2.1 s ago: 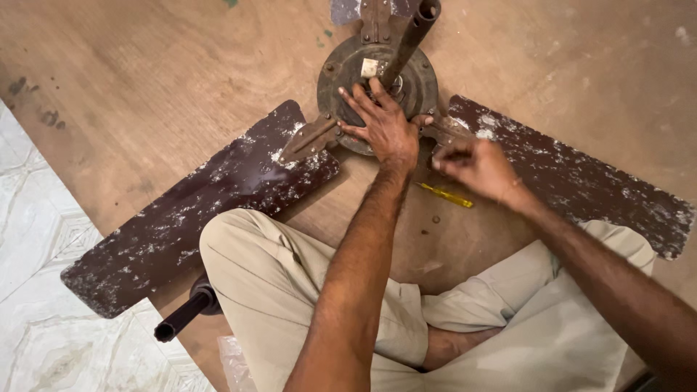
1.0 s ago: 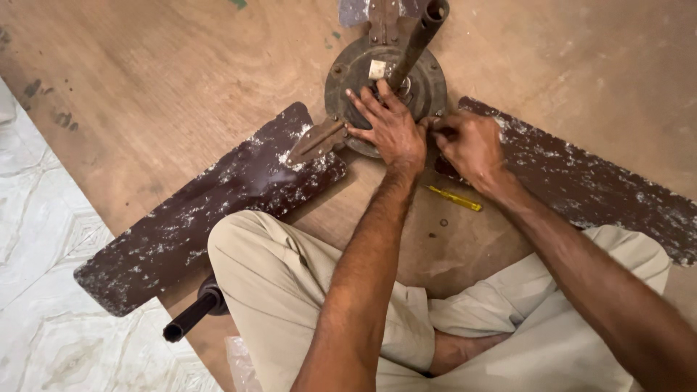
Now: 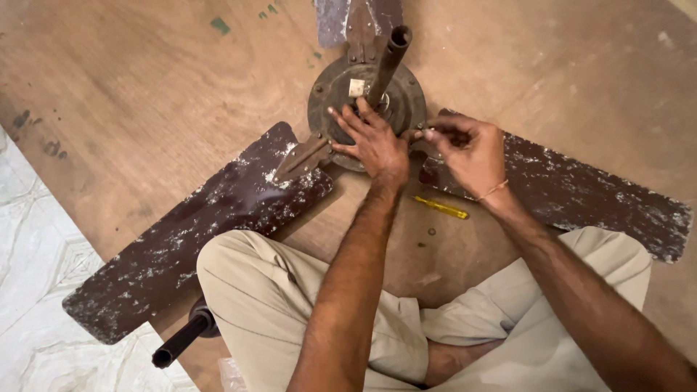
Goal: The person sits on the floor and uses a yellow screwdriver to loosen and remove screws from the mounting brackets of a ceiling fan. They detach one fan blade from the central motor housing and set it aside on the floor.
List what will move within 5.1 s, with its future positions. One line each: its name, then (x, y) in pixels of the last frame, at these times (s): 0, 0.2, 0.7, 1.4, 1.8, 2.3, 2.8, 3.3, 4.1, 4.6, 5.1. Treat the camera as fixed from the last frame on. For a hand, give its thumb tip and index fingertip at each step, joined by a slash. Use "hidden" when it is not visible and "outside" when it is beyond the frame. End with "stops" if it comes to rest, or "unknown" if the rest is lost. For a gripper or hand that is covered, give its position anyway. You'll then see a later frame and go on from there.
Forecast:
small metal screw: (429, 130) (438, 122) (441, 134) (432, 139) (417, 144) hidden hidden hidden hidden hidden hidden
left hand: (416, 131)/(356, 98) (417, 131)/(355, 99) (409, 134)/(356, 97) (420, 131)/(353, 99) (416, 130)/(356, 98) (405, 132)/(357, 98) (403, 132)/(356, 97) (402, 132)/(358, 97) (414, 129)/(358, 97) (415, 129)/(358, 96) (415, 123)/(357, 96)
right hand: (433, 135)/(432, 123) (442, 126)/(437, 117) (442, 137)/(437, 128) (437, 142)/(436, 130) (422, 148)/(420, 136) (424, 141)/(411, 135) (415, 146)/(411, 136) (418, 145)/(414, 138) (419, 152)/(416, 141) (426, 143)/(423, 136) (430, 147)/(419, 131)

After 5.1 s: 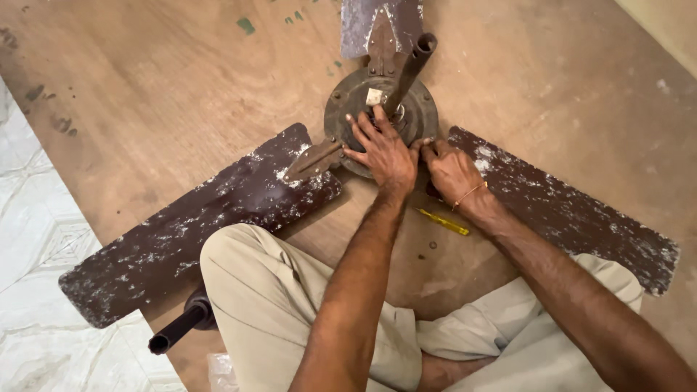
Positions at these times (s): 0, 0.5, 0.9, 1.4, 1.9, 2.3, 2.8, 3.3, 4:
brown paint-flecked fan blade: (561, 209) (561, 209) (559, 212) (559, 211) (585, 211) stops
left hand: (425, 139)/(375, 107) (408, 151)/(370, 110) (417, 192)/(405, 190) (435, 180)/(435, 177) (440, 176)/(444, 174) stops
right hand: (437, 162)/(427, 146) (435, 163)/(436, 159) (436, 159)/(432, 154) (431, 158)/(422, 151) (427, 155)/(425, 153) (428, 155)/(431, 153) (425, 154)/(436, 153) (430, 132)/(454, 145) (424, 157)/(426, 148)

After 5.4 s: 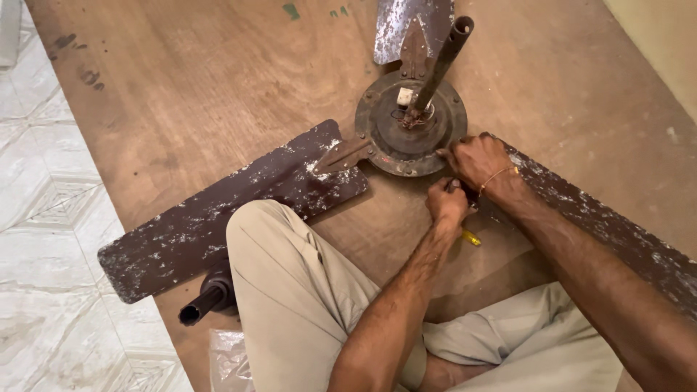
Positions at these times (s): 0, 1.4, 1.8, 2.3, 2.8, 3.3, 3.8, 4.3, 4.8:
right hand: (444, 155)/(466, 157) (451, 155)/(463, 160) (445, 148)/(464, 157) (453, 157)/(455, 146) (445, 152)/(462, 160) (458, 161)/(447, 146) (450, 158)/(451, 149) (453, 165)/(461, 165) (443, 157)/(454, 161)

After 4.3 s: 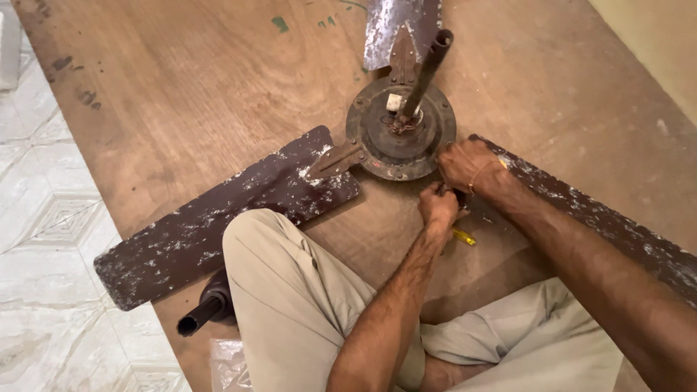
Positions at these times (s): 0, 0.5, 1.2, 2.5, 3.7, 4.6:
yellow screwdriver: (463, 235) (463, 235) (463, 235) hidden (489, 146) (471, 143)
brown paint-flecked fan blade: (580, 218) (576, 218) (578, 221) (585, 234) (542, 220) (542, 220)
left hand: (452, 185)/(449, 182) (453, 185)/(453, 184) (449, 184)/(452, 182) (445, 182)/(453, 184) (449, 153)/(459, 140) (443, 144)/(451, 139)
right hand: (448, 166)/(455, 166) (437, 158)/(448, 162) (446, 162)/(440, 149) (474, 249)/(478, 246) (509, 152)/(507, 140) (485, 146)/(492, 138)

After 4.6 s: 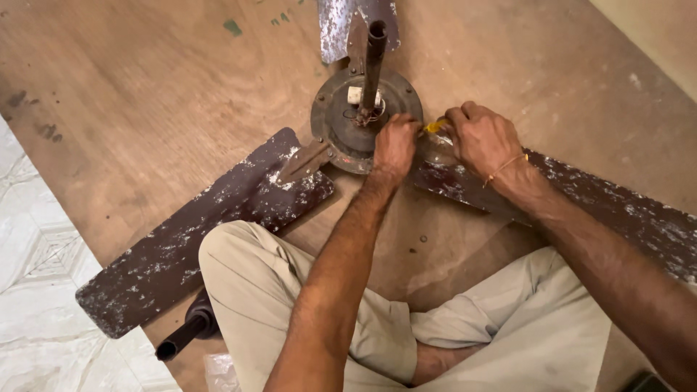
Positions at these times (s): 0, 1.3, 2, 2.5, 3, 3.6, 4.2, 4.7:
yellow screwdriver: (437, 126) (425, 126) (422, 122) (422, 126) (424, 120) (422, 128) (424, 123) (422, 129)
left hand: (411, 131)/(419, 124) (416, 138)/(418, 126) (410, 129)/(417, 119) (425, 137)/(415, 117) (412, 134)/(417, 122) stops
right hand: (447, 130)/(453, 120) (426, 117)/(453, 116) (439, 113)/(422, 107) (424, 121)/(449, 109) (417, 120)/(428, 103) (420, 123)/(457, 122) (444, 123)/(433, 109) (420, 122)/(457, 123)

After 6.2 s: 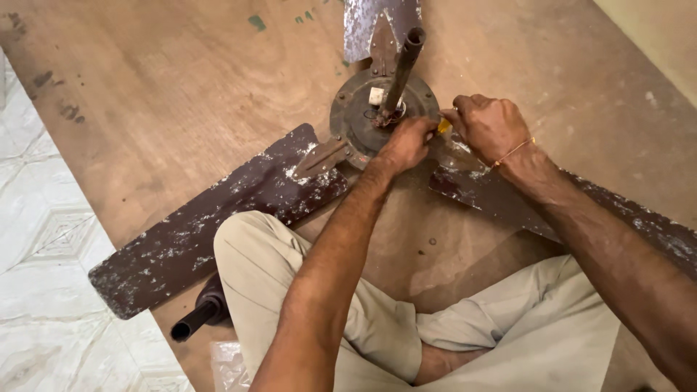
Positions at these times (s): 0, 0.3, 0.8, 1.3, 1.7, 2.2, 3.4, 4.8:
yellow screwdriver: (444, 125) (438, 137) (440, 139) (439, 137) (438, 139) (437, 143) (429, 143) (452, 189)
left hand: (421, 142)/(436, 125) (413, 159)/(425, 136) (414, 153)/(429, 142) (412, 155)/(427, 139) (414, 158)/(429, 138) (415, 162)/(430, 139) (421, 149)/(427, 138) (435, 81)/(406, 51)
right hand: (445, 113)/(462, 111) (450, 127)/(457, 117) (464, 138)/(449, 120) (460, 136)/(452, 119) (459, 137)/(452, 121) (457, 139)/(452, 124) (436, 149)/(440, 128) (471, 195)/(474, 189)

